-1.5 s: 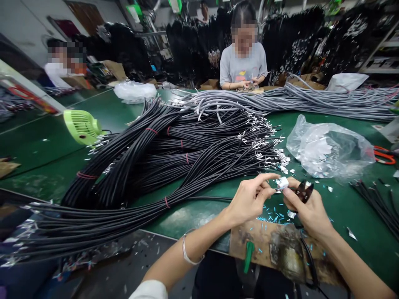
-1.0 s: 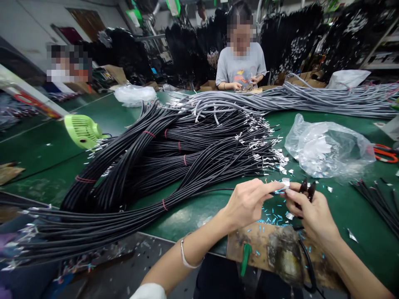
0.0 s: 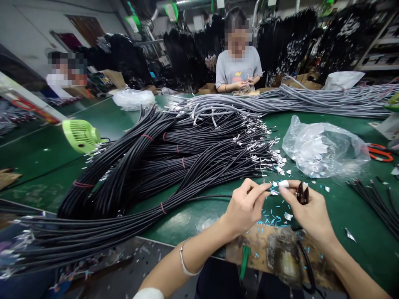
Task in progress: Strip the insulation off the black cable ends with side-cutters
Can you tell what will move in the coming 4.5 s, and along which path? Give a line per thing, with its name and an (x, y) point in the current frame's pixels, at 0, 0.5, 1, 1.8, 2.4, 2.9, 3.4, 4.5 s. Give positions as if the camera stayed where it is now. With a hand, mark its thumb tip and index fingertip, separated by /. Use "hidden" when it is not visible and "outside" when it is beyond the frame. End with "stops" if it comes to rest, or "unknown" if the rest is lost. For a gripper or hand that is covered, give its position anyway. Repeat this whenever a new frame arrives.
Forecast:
dark metal side-cutters: (302, 195) (293, 202) (293, 202) (294, 206) (300, 197) (292, 191) (305, 191) (299, 194)
single black cable: (221, 197) (218, 196) (218, 196) (216, 205) (217, 202) (221, 200) (218, 205) (219, 201)
left hand: (266, 193)/(271, 184) (265, 193)/(270, 187) (266, 194)/(271, 188) (264, 189)/(268, 194) (271, 197)/(271, 196) (271, 197)/(271, 198) stops
right hand: (281, 188)/(283, 192) (278, 198)/(270, 194) (277, 196)/(270, 199) (276, 197)/(270, 194) (277, 193)/(282, 196) (275, 194)/(278, 195) (285, 187)/(288, 189) (277, 192)/(278, 193)

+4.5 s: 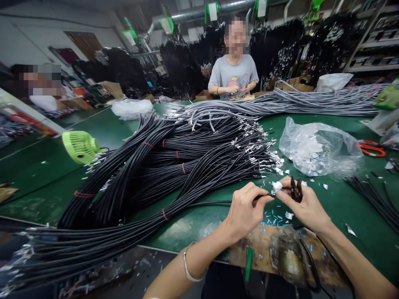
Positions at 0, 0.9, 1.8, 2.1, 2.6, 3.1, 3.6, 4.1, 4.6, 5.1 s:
dark metal side-cutters: (296, 192) (298, 194) (290, 194) (304, 188) (297, 196) (298, 200) (299, 198) (299, 202) (295, 199) (295, 201)
right hand: (276, 191)/(277, 192) (277, 192)/(278, 198) (276, 194)/(280, 198) (292, 182)/(290, 179) (277, 193)/(276, 194) (280, 196)/(276, 191) (280, 193)/(276, 181) (279, 195)/(277, 184) stops

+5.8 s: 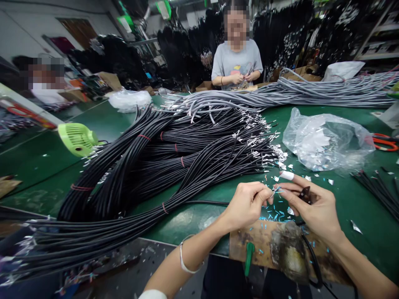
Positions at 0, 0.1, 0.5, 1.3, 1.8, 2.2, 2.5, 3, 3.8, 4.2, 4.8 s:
dark metal side-cutters: (306, 196) (306, 196) (309, 200) (301, 190) (300, 200) (301, 201) (301, 200) (301, 202) (295, 187) (297, 192) (306, 186)
single black cable: (218, 203) (217, 203) (216, 204) (217, 199) (216, 199) (215, 199) (215, 199) (209, 206) (217, 202) (215, 207) (214, 210)
left hand: (270, 190)/(269, 207) (271, 191)/(270, 209) (272, 192)/(270, 211) (270, 192)/(273, 184) (270, 192)/(273, 188) (272, 192)/(274, 188) (270, 190)/(269, 189) (264, 186)/(268, 197) (273, 192)/(272, 194) (271, 191)/(273, 202) (268, 188)/(269, 202)
right hand: (280, 191)/(281, 175) (280, 192)/(281, 176) (281, 195)/(282, 179) (284, 184)/(281, 175) (282, 194)/(274, 189) (282, 193)/(273, 188) (282, 192)/(275, 188) (283, 193)/(278, 191) (276, 191)/(277, 189) (277, 189)/(282, 194) (285, 183)/(286, 184)

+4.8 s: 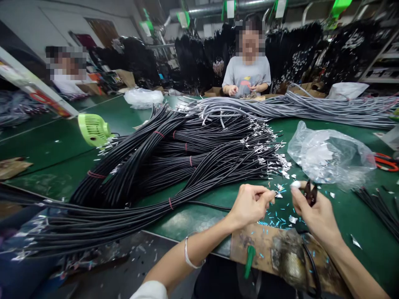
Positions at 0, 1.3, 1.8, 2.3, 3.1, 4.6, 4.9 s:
dark metal side-cutters: (310, 194) (299, 197) (310, 200) (309, 202) (307, 205) (318, 199) (321, 207)
single black cable: (221, 208) (222, 207) (222, 206) (223, 205) (222, 204) (230, 200) (229, 201)
left hand: (274, 192)/(274, 206) (276, 195)/(276, 208) (273, 193)/(275, 204) (275, 193)/(275, 203) (273, 189)/(270, 196) (280, 198)/(295, 190) (281, 195)/(286, 200)
right hand: (290, 190)/(291, 191) (279, 196)/(283, 200) (286, 195)/(286, 197) (283, 199)/(282, 201) (283, 200)/(284, 207) (292, 195)/(290, 191) (294, 200)/(291, 196)

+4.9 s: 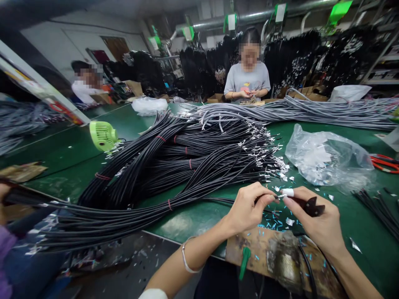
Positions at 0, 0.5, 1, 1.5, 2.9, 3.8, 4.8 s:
dark metal side-cutters: (312, 207) (305, 209) (305, 211) (302, 201) (296, 224) (325, 192) (298, 198)
single black cable: (224, 202) (224, 202) (224, 202) (222, 209) (225, 197) (221, 210) (220, 197)
left hand: (273, 195)/(279, 201) (274, 197)/(276, 202) (275, 201)/(276, 200) (274, 194)/(273, 209) (274, 204)/(276, 202) (283, 208)/(278, 218) (271, 203)/(272, 207)
right hand: (286, 201)/(284, 197) (282, 202)/(282, 201) (284, 202)/(283, 202) (284, 197)/(280, 190) (289, 210)/(280, 203) (300, 185)/(302, 197) (280, 199)/(279, 206)

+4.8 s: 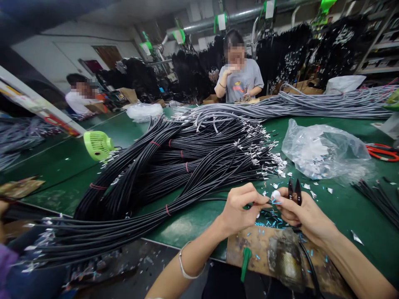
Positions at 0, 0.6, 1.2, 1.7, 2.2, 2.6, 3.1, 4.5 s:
dark metal side-cutters: (295, 194) (286, 195) (295, 206) (298, 209) (302, 200) (294, 199) (295, 198) (302, 197)
single black cable: (216, 199) (213, 198) (213, 197) (214, 207) (217, 210) (218, 209) (219, 213) (217, 209)
left hand: (268, 201)/(268, 205) (256, 195)/(263, 199) (258, 196)/(264, 199) (262, 194)/(267, 199) (276, 206)/(273, 208) (276, 203)/(276, 207) (270, 200)/(274, 212) (269, 198)/(271, 209)
right hand: (276, 196)/(276, 203) (281, 197)/(274, 188) (276, 200)/(270, 197) (280, 199)/(275, 197) (280, 198)/(285, 201) (277, 198)/(281, 204) (283, 191)/(288, 197) (283, 192)/(284, 196)

